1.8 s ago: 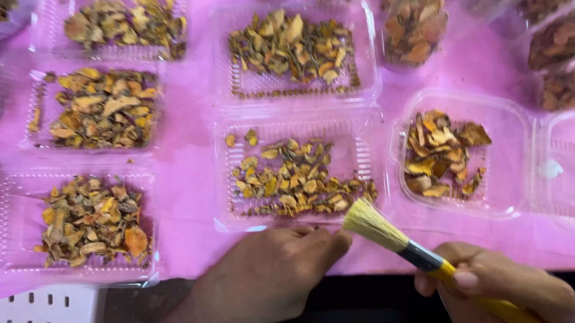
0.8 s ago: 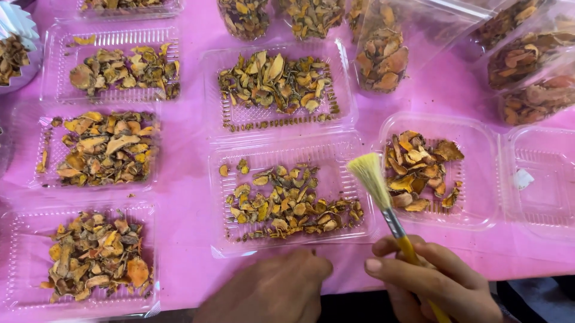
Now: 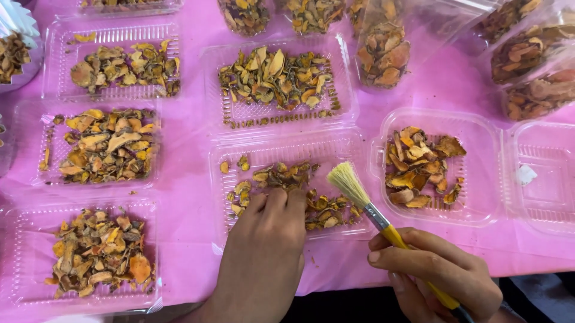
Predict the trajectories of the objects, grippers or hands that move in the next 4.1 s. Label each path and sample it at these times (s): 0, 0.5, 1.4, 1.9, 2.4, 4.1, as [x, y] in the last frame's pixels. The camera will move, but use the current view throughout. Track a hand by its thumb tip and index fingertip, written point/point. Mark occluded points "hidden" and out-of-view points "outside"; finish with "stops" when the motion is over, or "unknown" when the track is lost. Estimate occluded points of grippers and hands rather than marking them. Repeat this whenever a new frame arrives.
yellow-handled paintbrush: [390, 232] [400, 247] [334, 220] [344, 214] [339, 219] hidden
small yellow dried turmeric slice: hidden [294, 198] [305, 228] [329, 240] [322, 253] hidden
left hand: [287, 245]/[301, 208] [299, 213]/[297, 223] [308, 249]/[310, 241] [322, 257]/[324, 235] [318, 271]/[321, 248] [267, 214]/[272, 195]
right hand: [392, 263]/[375, 260] [415, 250]/[403, 226] [338, 258]/[324, 233] [334, 258]/[338, 238] [341, 252]/[339, 241] unknown

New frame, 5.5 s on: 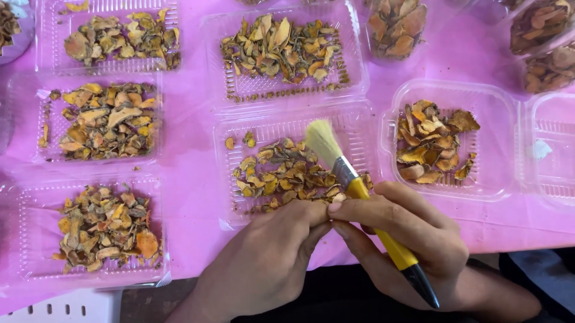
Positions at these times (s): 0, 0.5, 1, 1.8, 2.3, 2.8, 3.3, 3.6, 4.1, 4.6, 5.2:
yellow-handled paintbrush: [358, 193] [362, 201] [395, 259] [352, 194] [448, 176] [424, 191] [421, 189] [419, 189] [416, 205] [423, 230] [402, 260]
thin dried turmeric slice: [329, 216] [324, 221] [290, 205] hidden hidden hidden hidden hidden hidden hidden hidden
brown dried turmeric slice: hidden hidden hidden hidden hidden hidden hidden hidden hidden [315, 197] [302, 195]
left hand: [326, 231]/[337, 211] [319, 236]/[334, 228] [286, 212]/[291, 220] [316, 231]/[323, 218] [295, 207]/[310, 178] [274, 206]/[306, 163] [272, 212]/[309, 163] [274, 205]/[309, 154] [300, 186]/[299, 193] [309, 205]/[307, 213] [299, 211]/[300, 218]
right hand: [343, 220]/[344, 209] [344, 228]/[347, 222] [436, 290]/[399, 270] [338, 228]/[334, 216] [421, 205]/[427, 208] [412, 202]/[405, 207] [413, 210]/[404, 208] [414, 212]/[403, 210] [427, 231]/[420, 208] [446, 264]/[430, 227] [419, 300]/[407, 256]

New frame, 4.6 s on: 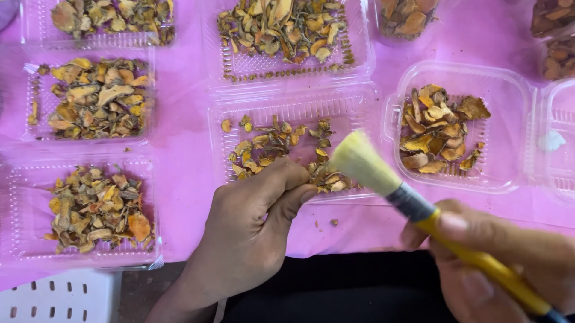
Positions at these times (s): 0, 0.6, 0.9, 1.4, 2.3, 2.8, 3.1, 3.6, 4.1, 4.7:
yellow-handled paintbrush: [432, 222] [407, 252] [426, 186] [358, 189] [394, 205] [528, 135] [522, 158] [415, 179] [408, 180] [356, 175]
brown dried turmeric slice: [318, 184] [304, 181] [314, 186] [327, 207] [297, 185] [473, 150] hidden hidden hidden hidden
left hand: [310, 192]/[308, 200] [300, 197]/[302, 205] [303, 197]/[294, 218] [306, 214]/[321, 211] [280, 198]/[293, 194] [308, 196]/[327, 183] [283, 202]/[331, 154] [286, 191]/[318, 155] [326, 179]/[328, 174] [318, 215]/[320, 209]
right hand: [455, 259]/[439, 219] [423, 294]/[413, 249] [430, 226]/[396, 199] [334, 219]/[341, 199] [404, 223]/[375, 214] [462, 153]/[478, 147] [480, 180]/[468, 177] [413, 202]/[391, 198] [408, 202]/[387, 198] [336, 205]/[334, 193]

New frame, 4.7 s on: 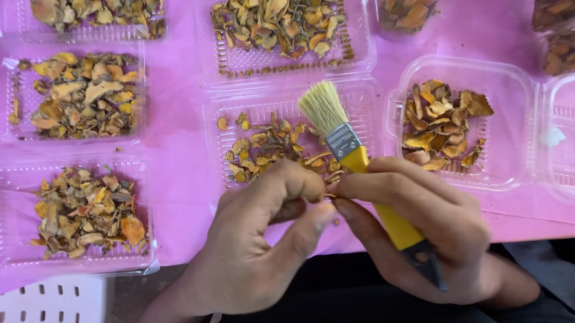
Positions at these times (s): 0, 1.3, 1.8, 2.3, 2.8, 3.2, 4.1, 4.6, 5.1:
yellow-handled paintbrush: [362, 170] [442, 224] [383, 176] [374, 177] [418, 240] [419, 227] [552, 128] [545, 148] [533, 156]
orange dried turmeric slice: [331, 196] [309, 175] [323, 191] [336, 206] [321, 195] [311, 187] hidden hidden hidden
left hand: [325, 214]/[325, 206] [306, 191]/[304, 197] [332, 212]/[324, 219] [324, 218]/[338, 207] [306, 199]/[321, 189] [300, 204]/[312, 194] [334, 229]/[341, 219] [426, 181]/[486, 142] [321, 196]/[335, 188]
right hand: [341, 203]/[339, 190] [445, 250]/[430, 228] [352, 224]/[359, 202] [351, 212]/[360, 207] [477, 259]/[432, 270] [438, 256]/[415, 234] [527, 163]/[516, 154] [517, 175]/[511, 171] [506, 180]/[503, 178]

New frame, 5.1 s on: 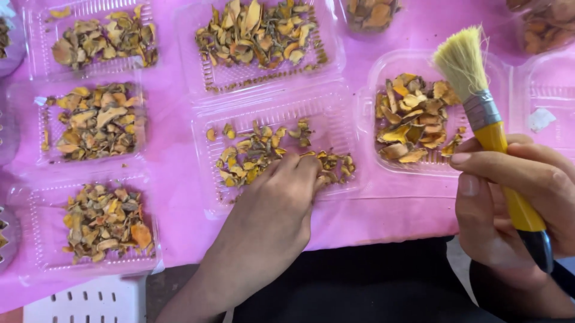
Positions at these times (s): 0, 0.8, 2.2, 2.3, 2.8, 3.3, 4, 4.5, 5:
yellow-handled paintbrush: [494, 144] [348, 170] [355, 177] [328, 163] [323, 179] [361, 249] [337, 185] [501, 102] [398, 209]
yellow dried turmeric slice: hidden [297, 184] [264, 183] [267, 181] [286, 198] [265, 189] [301, 201] hidden hidden
left hand: [298, 197]/[312, 188] [287, 181]/[280, 195] [258, 195]/[258, 213] [260, 195]/[259, 214] [279, 210]/[288, 205] [269, 204]/[267, 211] [285, 211]/[290, 214] [280, 185]/[291, 159] [275, 186]/[278, 181]
right hand: [472, 170]/[467, 168] [325, 207]/[322, 191] [342, 191]/[306, 176] [329, 194]/[306, 178] [293, 204]/[297, 189] [395, 265]/[362, 227] [319, 199]/[314, 194] [459, 134]/[456, 128] [476, 236]/[439, 182]

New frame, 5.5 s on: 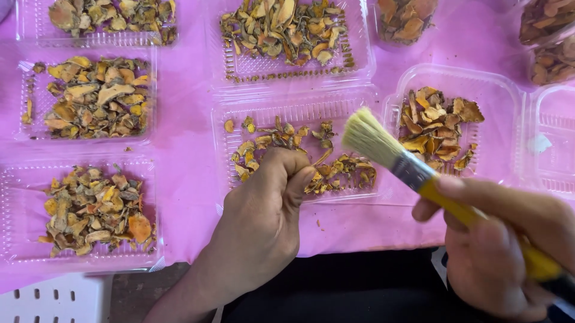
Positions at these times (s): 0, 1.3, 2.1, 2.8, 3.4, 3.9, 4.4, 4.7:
yellow-handled paintbrush: [440, 194] [395, 170] [509, 132] [375, 157] [476, 235] [427, 234] [427, 217] [368, 181]
curled dried turmeric slice: hidden hidden hidden [335, 183] [311, 177] [311, 175] [310, 173] [331, 197]
left hand: [305, 178]/[305, 183] [342, 212]/[337, 204] [274, 213]/[316, 180] [326, 199]/[327, 194] [308, 190]/[293, 214] [310, 188]/[301, 206] [308, 190]/[301, 200] [326, 205]/[335, 199]
right hand: [471, 215]/[433, 183] [353, 194]/[372, 182] [485, 171]/[469, 152] [344, 184]/[347, 177] [472, 205]/[413, 232] [423, 212]/[390, 202] [448, 245]/[414, 201] [343, 202]/[347, 184]

